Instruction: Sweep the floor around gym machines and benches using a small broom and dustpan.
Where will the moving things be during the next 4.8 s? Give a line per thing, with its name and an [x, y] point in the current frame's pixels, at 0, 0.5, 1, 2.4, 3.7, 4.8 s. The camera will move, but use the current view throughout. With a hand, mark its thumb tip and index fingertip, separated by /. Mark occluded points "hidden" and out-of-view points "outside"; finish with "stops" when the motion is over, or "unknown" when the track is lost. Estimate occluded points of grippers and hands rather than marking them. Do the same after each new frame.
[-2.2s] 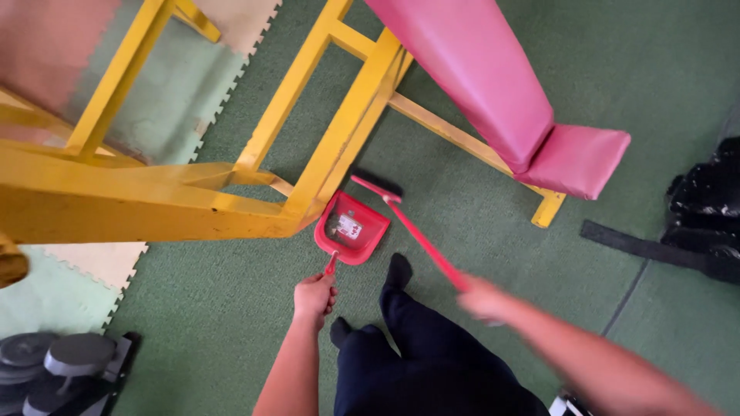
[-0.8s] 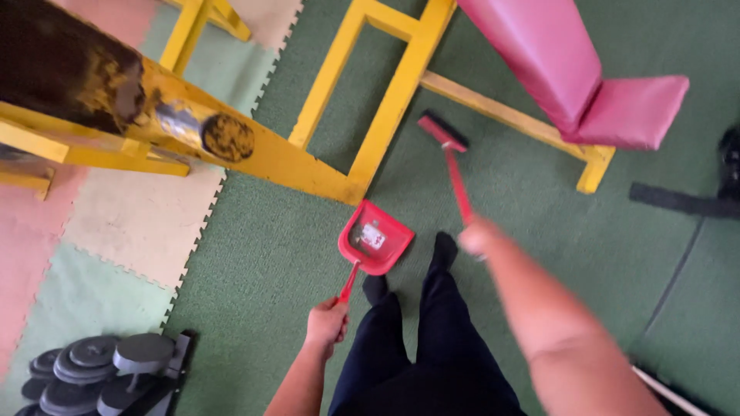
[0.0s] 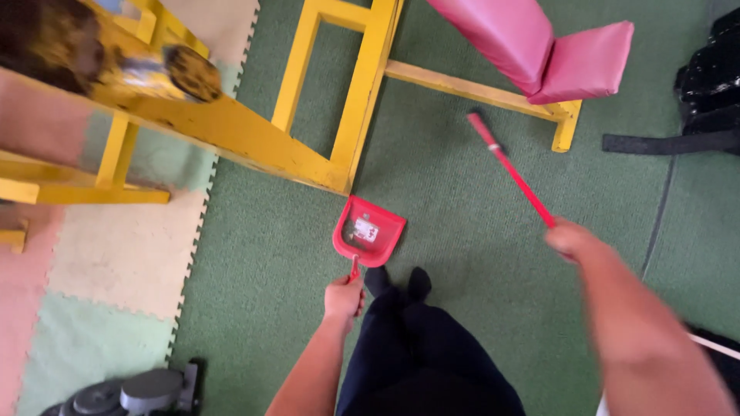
red long-handled dustpan: [367, 235] [376, 246] [366, 256] [309, 300] [324, 278] [302, 300]
small red broom: [517, 178] [446, 277] [525, 192] [360, 341] [512, 321] [449, 394]
left hand: [360, 280]/[363, 283] [377, 270]/[380, 278] [307, 312]/[311, 311] [282, 327]/[282, 334] [292, 312]/[292, 316] [261, 330]/[260, 328]
right hand: [544, 239]/[544, 230] [514, 338]/[506, 325] [548, 253]/[547, 235] outside/[394, 392] [525, 398]/[536, 373] outside

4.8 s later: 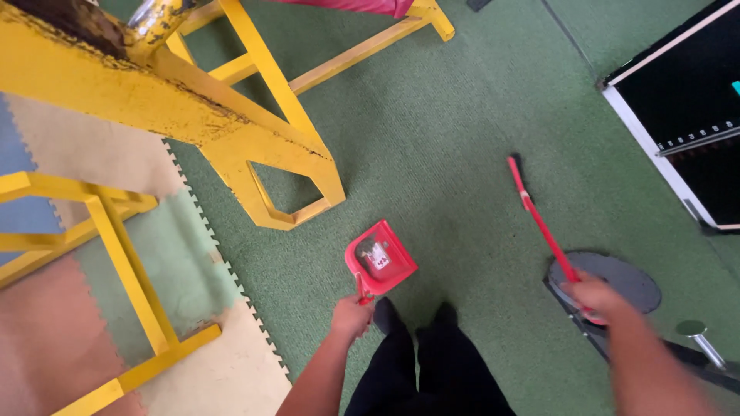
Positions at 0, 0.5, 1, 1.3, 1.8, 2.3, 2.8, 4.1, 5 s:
red long-handled dustpan: [378, 260] [381, 254] [413, 164] [424, 105] [436, 79] outside outside outside outside
small red broom: [543, 229] [430, 299] [573, 166] [594, 107] [483, 122] outside outside outside outside
left hand: [371, 307]/[370, 308] [377, 286]/[375, 290] [386, 205]/[382, 205] [414, 141]/[406, 143] [428, 110]/[426, 118] outside outside outside outside
right hand: [558, 289]/[560, 282] [480, 363]/[467, 339] [619, 221]/[615, 217] [599, 143]/[602, 146] [522, 156]/[513, 145] outside outside outside outside

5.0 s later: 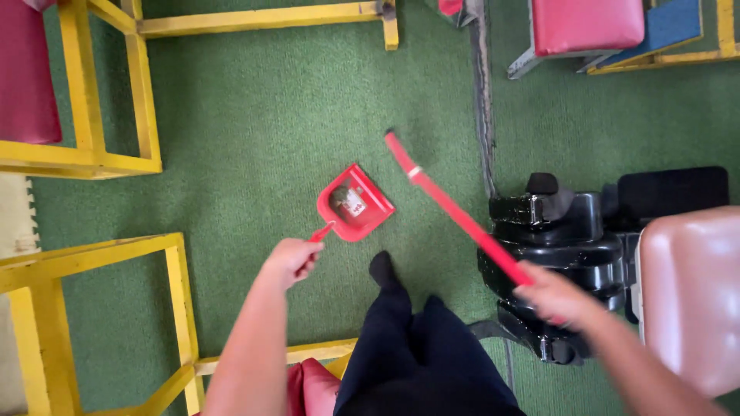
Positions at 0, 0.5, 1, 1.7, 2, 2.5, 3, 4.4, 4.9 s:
red long-handled dustpan: [351, 206] [333, 210] [332, 196] [332, 124] [327, 116] [284, 118] [264, 116] [255, 92] [317, 21]
small red broom: [458, 215] [406, 241] [480, 173] [399, 174] [442, 121] [375, 172] [421, 150] [352, 140] [488, 62]
left hand: [322, 245]/[314, 255] [328, 257]/[324, 266] [295, 235]/[287, 246] [322, 165]/[317, 172] [290, 157]/[283, 164] [273, 151]/[265, 158] [259, 150]/[251, 155] [221, 122]/[208, 127] [293, 67]/[284, 71]
right hand: [515, 289]/[514, 262] [441, 312]/[440, 279] [542, 243]/[533, 227] [433, 225]/[431, 203] [505, 174]/[502, 156] [400, 231]/[405, 210] [426, 223]/[435, 209] [381, 208]/[395, 193] [475, 112]/[480, 111]

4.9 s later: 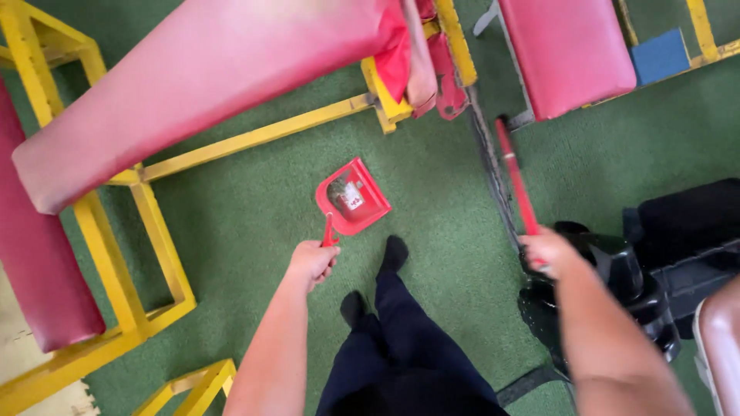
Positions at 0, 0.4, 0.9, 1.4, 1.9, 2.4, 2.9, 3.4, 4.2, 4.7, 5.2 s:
red long-handled dustpan: [350, 200] [353, 191] [358, 185] [349, 189] [273, 209] [235, 213] [227, 218] [210, 208] [184, 213] [174, 220] [178, 220]
small red broom: [518, 188] [433, 234] [487, 152] [416, 249] [455, 185] [331, 241] [333, 247] [353, 179] [342, 173] [263, 247] [278, 236]
left hand: [338, 251]/[332, 259] [343, 234]/[337, 243] [342, 233]/[341, 246] [321, 228]/[318, 241] [227, 254]/[223, 267] [228, 245]/[223, 261] [224, 247]/[220, 264] [187, 248]/[183, 262] [165, 257]/[165, 269] [165, 250]/[161, 267] [175, 252]/[172, 266]
right hand: [518, 242]/[520, 236] [487, 303]/[485, 276] [495, 198]/[498, 185] [479, 307]/[476, 274] [464, 248]/[469, 238] [367, 316]/[376, 287] [356, 321]/[364, 295] [365, 240]/[374, 219] [358, 239]/[367, 218] [311, 312]/[312, 277] [315, 294]/[317, 269]

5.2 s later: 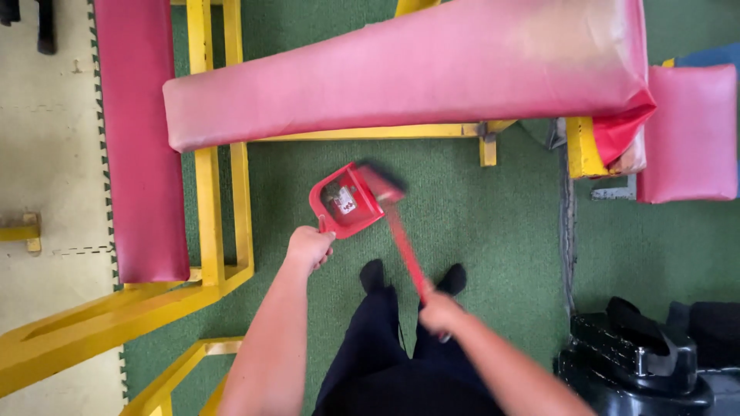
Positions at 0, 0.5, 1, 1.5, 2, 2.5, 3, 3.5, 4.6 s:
red long-handled dustpan: [345, 203] [323, 217] [316, 230] [307, 266] [302, 285] [306, 312] [310, 338] [286, 347] [240, 341]
small red broom: [402, 240] [477, 209] [407, 229] [355, 159] [367, 217] [372, 275] [379, 212] [406, 243] [315, 268]
left hand: [332, 233]/[327, 246] [291, 280]/[293, 287] [311, 284]/[316, 292] [321, 326]/[327, 329] [324, 337]/[332, 339] [331, 351]/[339, 352] [341, 383]/[347, 379] [308, 395]/[315, 393] [271, 353]/[280, 353]
right hand: [432, 308]/[431, 283] [522, 266]/[523, 264] [459, 260]/[446, 245] [410, 174]/[407, 167] [423, 213]/[405, 196] [423, 275]/[400, 260] [424, 238]/[419, 227] [461, 261]/[449, 246] [361, 260]/[347, 247]

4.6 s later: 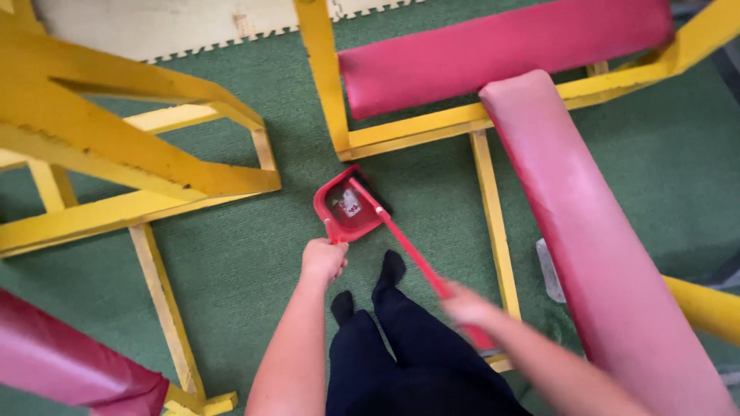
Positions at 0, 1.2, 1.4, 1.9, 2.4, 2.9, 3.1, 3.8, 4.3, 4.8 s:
red long-handled dustpan: [348, 208] [303, 281] [288, 302] [274, 312] [256, 261] [256, 232] [254, 236] [263, 318] [282, 357] [295, 383]
small red broom: [413, 252] [473, 217] [408, 248] [349, 298] [300, 156] [295, 99] [336, 191] [309, 167] [348, 257] [337, 301]
left hand: [344, 243]/[345, 251] [263, 356]/[264, 351] [271, 367]/[273, 363] [252, 380]/[258, 378] [264, 326]/[272, 324] [276, 286]/[282, 285] [282, 276]/[292, 276] [291, 380]/[296, 375] [312, 407]/[318, 405] outside
right hand: [442, 302]/[442, 279] [484, 250]/[489, 252] [410, 298]/[413, 296] [396, 359]/[395, 322] [345, 185]/[346, 176] [326, 143]/[333, 138] [389, 226]/[373, 200] [366, 188]/[370, 186] [410, 264]/[400, 249] [401, 307]/[383, 285]

